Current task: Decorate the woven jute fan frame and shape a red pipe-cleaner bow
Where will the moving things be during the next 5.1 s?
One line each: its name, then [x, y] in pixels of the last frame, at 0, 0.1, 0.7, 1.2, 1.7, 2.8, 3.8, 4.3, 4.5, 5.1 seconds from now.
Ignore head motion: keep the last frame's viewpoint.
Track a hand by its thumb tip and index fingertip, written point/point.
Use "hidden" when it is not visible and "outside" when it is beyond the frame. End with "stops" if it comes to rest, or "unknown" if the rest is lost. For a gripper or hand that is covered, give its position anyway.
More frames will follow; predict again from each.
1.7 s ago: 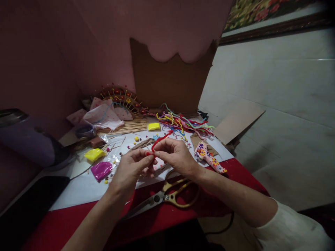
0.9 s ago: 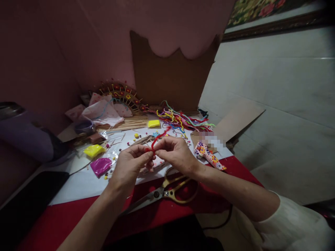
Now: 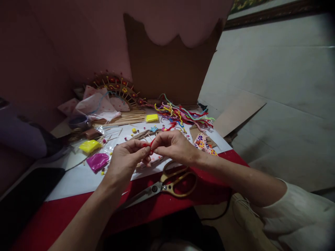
red pipe cleaner: [152, 146] [151, 144] [153, 139] [152, 143] [154, 140] [150, 137] [155, 138] [156, 139] stops
left hand: [154, 147]/[150, 148] [153, 147]/[150, 147] [152, 148]/[149, 147] [154, 147]/[151, 148] [154, 148]/[150, 148] [153, 146]/[149, 148] [153, 146]/[150, 147] [153, 147]/[151, 148] [154, 149]/[151, 150] [156, 152]/[152, 155]
right hand: [155, 150]/[154, 152] [155, 148]/[153, 148] [157, 146]/[154, 151] [155, 146]/[154, 147] [157, 148]/[154, 150] [157, 149]/[155, 151] [158, 152]/[155, 151] [156, 151]/[155, 153] [156, 153]/[158, 157] [156, 154]/[158, 158]

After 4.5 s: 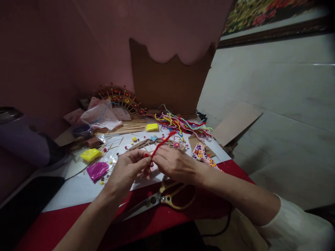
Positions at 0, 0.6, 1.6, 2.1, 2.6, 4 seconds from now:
red pipe cleaner: [156, 149] [157, 150] [156, 151] [156, 152] [152, 160] [153, 171]
left hand: [154, 158]/[151, 159] [156, 161]/[152, 164] [152, 155]/[150, 162] [153, 159]/[150, 165] [156, 162]/[150, 168] [158, 174]/[156, 178]
right hand: [156, 162]/[157, 166] [156, 163]/[158, 167] [155, 161]/[155, 162] [155, 162]/[156, 162] [163, 158]/[157, 157] [157, 165]/[152, 169]

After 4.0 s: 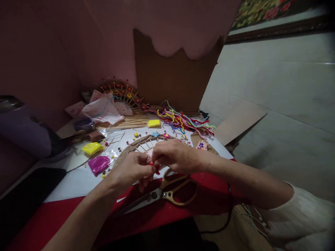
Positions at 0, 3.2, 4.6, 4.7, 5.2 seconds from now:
red pipe cleaner: [155, 167] [150, 146] stops
left hand: [160, 170]/[158, 173] [151, 147]/[148, 152] [154, 151]/[151, 155] stops

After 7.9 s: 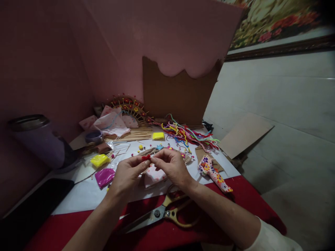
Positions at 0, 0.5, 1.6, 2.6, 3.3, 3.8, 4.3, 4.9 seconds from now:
red pipe cleaner: [147, 158] [149, 161] [156, 165] [155, 166] [155, 166] [154, 166] [155, 167] [155, 163]
left hand: [154, 162]/[151, 162] [156, 164]/[153, 164] [156, 163]/[154, 167] [157, 163]/[155, 169] [160, 168]/[156, 174] [158, 168]/[156, 174] [157, 167]/[156, 172] [157, 164]/[154, 168]
right hand: [152, 158]/[154, 162] [155, 155]/[156, 162] [157, 161]/[159, 160] [161, 164]/[156, 166] [160, 164]/[155, 166] [159, 164]/[159, 169] [159, 166]/[158, 172] [157, 164]/[154, 165]

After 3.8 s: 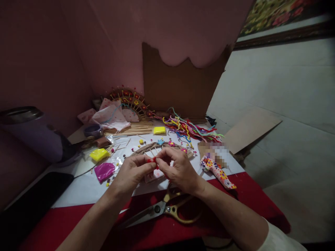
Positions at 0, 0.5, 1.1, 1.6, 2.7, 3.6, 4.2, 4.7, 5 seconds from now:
left hand: [158, 164]/[156, 170] [157, 163]/[156, 167] [157, 160]/[154, 163] [156, 160]/[153, 164] [156, 158]/[153, 158] [155, 156]/[150, 158] stops
right hand: [159, 159]/[159, 164] [159, 162]/[158, 167] [157, 160]/[154, 161] [160, 160]/[153, 162] [156, 158]/[154, 158] [153, 158]/[157, 167] [154, 163]/[157, 163] stops

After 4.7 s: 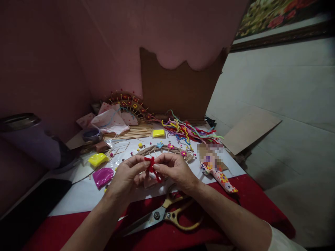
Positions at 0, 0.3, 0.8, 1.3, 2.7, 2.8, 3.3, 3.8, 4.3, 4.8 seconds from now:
red pipe cleaner: [151, 165] [152, 165] [154, 165] [154, 166] [155, 165] [156, 165] [155, 164] [157, 164] stops
left hand: [155, 163]/[147, 163] [155, 163]/[149, 164] [155, 163]/[151, 167] [154, 162]/[151, 163] [155, 163]/[153, 166] [155, 164]/[154, 165] [155, 165]/[155, 163] [153, 167]/[160, 164] [154, 167]/[158, 167] [152, 166]/[156, 168]
right hand: [153, 166]/[154, 167] [154, 163]/[155, 166] [155, 162]/[158, 168] [156, 162]/[159, 166] [157, 161]/[159, 166] [158, 160]/[159, 166] [157, 159]/[157, 164] [158, 158]/[157, 164] [158, 160]/[160, 166] [157, 162]/[160, 167]

